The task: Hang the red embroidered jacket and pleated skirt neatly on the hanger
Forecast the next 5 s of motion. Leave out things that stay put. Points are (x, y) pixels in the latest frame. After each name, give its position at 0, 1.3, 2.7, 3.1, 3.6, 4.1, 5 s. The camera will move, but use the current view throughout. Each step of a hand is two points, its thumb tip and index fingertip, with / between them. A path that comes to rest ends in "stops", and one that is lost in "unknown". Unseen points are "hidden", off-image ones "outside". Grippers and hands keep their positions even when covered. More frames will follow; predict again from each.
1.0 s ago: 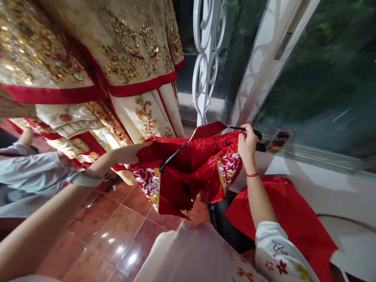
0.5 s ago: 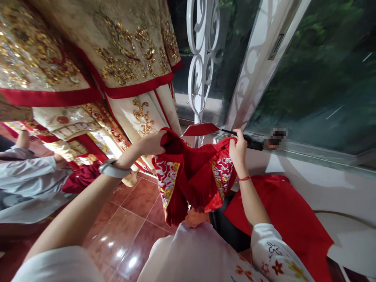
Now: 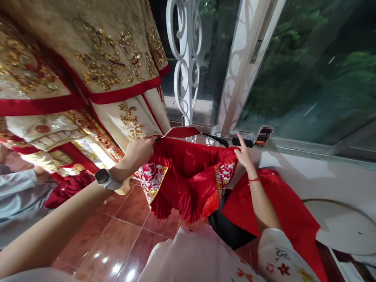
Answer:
red pleated embroidered skirt: (187, 176) (187, 173) (179, 170) (180, 169) (181, 171) (181, 172) (179, 173)
left hand: (152, 144)/(154, 141) (156, 151)/(154, 148) (187, 201)/(183, 190) (189, 203)/(188, 198) (187, 207)/(190, 205) (187, 203)/(188, 208) (187, 195)/(184, 188)
right hand: (235, 150)/(237, 132) (220, 130)/(208, 123) (191, 186)/(188, 180) (191, 202)/(189, 201) (194, 194)/(191, 197) (192, 192)/(190, 199) (190, 192)/(188, 187)

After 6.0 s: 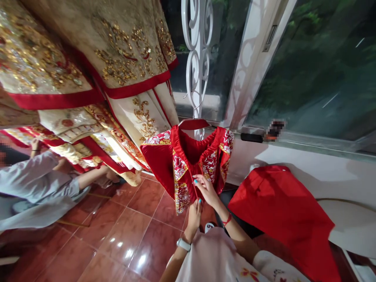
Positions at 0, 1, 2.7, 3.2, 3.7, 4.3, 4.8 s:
red pleated embroidered skirt: (188, 164) (190, 165) (187, 167) (192, 170) (195, 172) (197, 165) (196, 168)
right hand: (195, 181)/(193, 179) (229, 145)/(232, 131) (195, 153)/(191, 159) (186, 150)/(194, 153) (191, 151)/(197, 155) (196, 153)/(203, 155) (194, 154)/(201, 156)

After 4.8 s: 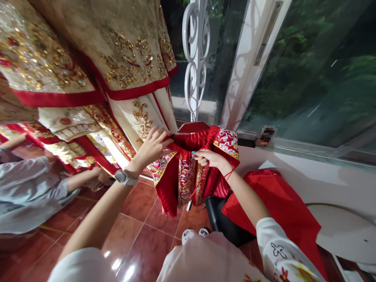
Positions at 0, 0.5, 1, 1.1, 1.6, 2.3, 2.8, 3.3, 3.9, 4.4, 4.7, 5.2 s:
red pleated embroidered skirt: (191, 168) (184, 169) (178, 172) (176, 174) (182, 167) (189, 168) (192, 170) (190, 172) (190, 167) stops
left hand: (172, 148)/(174, 143) (173, 138)/(168, 142) (176, 139)/(167, 142) (177, 141)/(172, 142) (208, 179)/(203, 170) (194, 178)/(197, 184) (187, 157)/(194, 148) (194, 147)/(201, 148) (90, 159)/(87, 164) unknown
right hand: (190, 155)/(197, 157) (188, 153)/(194, 156) (191, 150)/(197, 154) (192, 150)/(198, 153) (189, 152)/(198, 155) (189, 158)/(190, 158) (195, 153)/(198, 160) (198, 154)/(195, 155) (209, 149)/(205, 150) (203, 145)/(198, 144) (205, 149)/(200, 147) (205, 150)/(199, 149)

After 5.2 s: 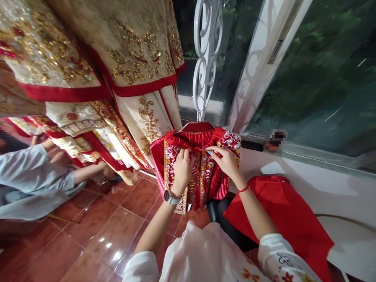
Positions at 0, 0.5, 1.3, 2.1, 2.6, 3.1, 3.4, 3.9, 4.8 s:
left hand: (191, 156)/(192, 153) (188, 150)/(186, 152) (196, 147)/(203, 140) (185, 151)/(185, 153) (171, 150)/(160, 142) (152, 142)/(148, 140) (155, 142)/(158, 136) (155, 139)/(156, 139) unknown
right hand: (210, 153)/(204, 151) (219, 144)/(212, 144) (194, 148)/(195, 151) (213, 145)/(208, 149) (229, 143)/(231, 131) (234, 132)/(231, 132) (231, 137)/(230, 131) (230, 139)/(226, 135) (206, 158)/(210, 150)

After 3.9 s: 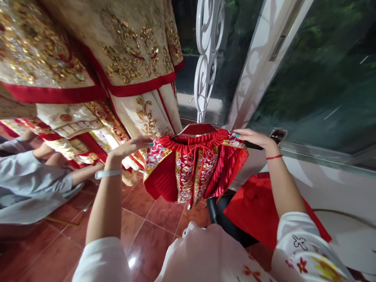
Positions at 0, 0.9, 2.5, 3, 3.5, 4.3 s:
red embroidered jacket: (261, 210) (261, 210) hidden (295, 213) (264, 240) (157, 235)
right hand: (232, 140)/(228, 135) (207, 159)/(211, 151) unknown

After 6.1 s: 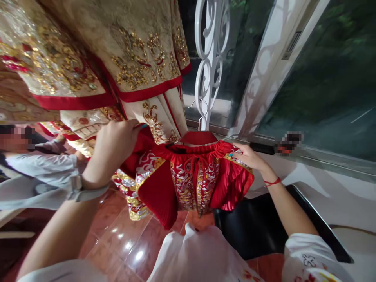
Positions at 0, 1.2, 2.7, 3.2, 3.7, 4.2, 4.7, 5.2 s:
red pleated embroidered skirt: (194, 180) (204, 174) hidden hidden (212, 181) stops
red embroidered jacket: (130, 176) (160, 170) hidden hidden (183, 169) (188, 169) (183, 168) hidden
red hanger with metal hook: (199, 138) (197, 134) hidden hidden (206, 135) (199, 133) stops
left hand: (137, 127)/(133, 130) (167, 131)/(166, 139) unknown

